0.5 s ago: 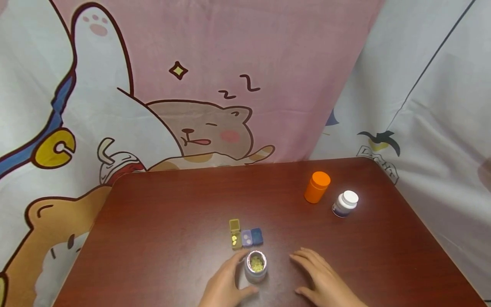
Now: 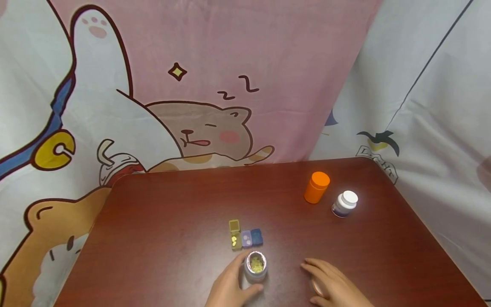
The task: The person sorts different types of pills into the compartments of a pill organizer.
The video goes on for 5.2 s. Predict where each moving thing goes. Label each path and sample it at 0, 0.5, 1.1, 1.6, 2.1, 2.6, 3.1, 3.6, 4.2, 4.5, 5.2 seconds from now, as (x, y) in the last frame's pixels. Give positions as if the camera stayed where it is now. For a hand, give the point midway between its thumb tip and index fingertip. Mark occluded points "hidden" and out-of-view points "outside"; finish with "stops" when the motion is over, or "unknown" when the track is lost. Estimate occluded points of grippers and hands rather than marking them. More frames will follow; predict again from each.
gray and orange bottle cap: (321, 287) (322, 286) (315, 277) (293, 257) (279, 243) (262, 257) (260, 261) stops
right hand: (306, 287) (314, 292) (306, 287) (287, 260) (271, 246) (261, 268) (253, 270) stops

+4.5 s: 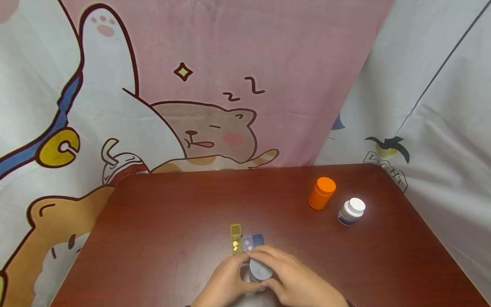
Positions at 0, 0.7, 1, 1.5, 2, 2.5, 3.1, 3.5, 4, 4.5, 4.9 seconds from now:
right hand: (252, 273) (252, 275) (255, 279) (253, 277) (254, 274) (257, 273) (256, 271) (266, 266) (257, 270) (249, 269) (257, 269)

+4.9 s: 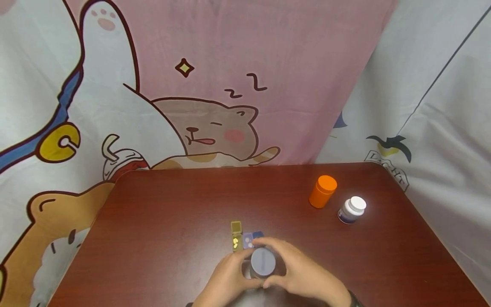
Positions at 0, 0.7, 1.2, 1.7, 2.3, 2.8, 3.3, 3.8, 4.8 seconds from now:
gray pill bottle: (259, 270) (259, 270) (258, 271) (259, 270) (261, 271) (261, 271) (260, 271) (261, 271) (287, 202)
gray and orange bottle cap: (263, 262) (263, 262) (264, 262) (264, 262) (263, 262) (263, 262) (263, 262) (265, 262) (290, 191)
left hand: (265, 271) (265, 270) (262, 269) (263, 271) (264, 271) (264, 272) (263, 269) (265, 266) (259, 261)
right hand: (258, 267) (258, 267) (249, 270) (254, 267) (267, 261) (263, 265) (259, 269) (262, 268) (287, 194)

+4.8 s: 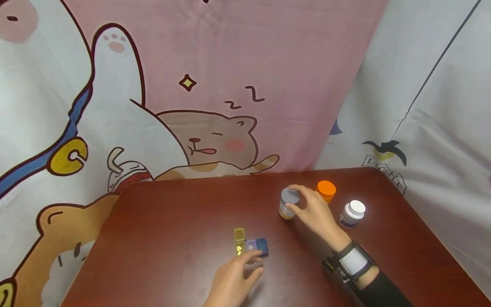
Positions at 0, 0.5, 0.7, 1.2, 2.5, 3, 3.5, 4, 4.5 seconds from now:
gray pill bottle: (288, 206) (288, 196) stops
gray and orange bottle cap: (290, 195) (290, 184) stops
left hand: (262, 265) (261, 265) (255, 259) (238, 249) stops
right hand: (288, 198) (288, 186) (288, 185) (286, 191) (242, 252) (244, 260) (241, 262) stops

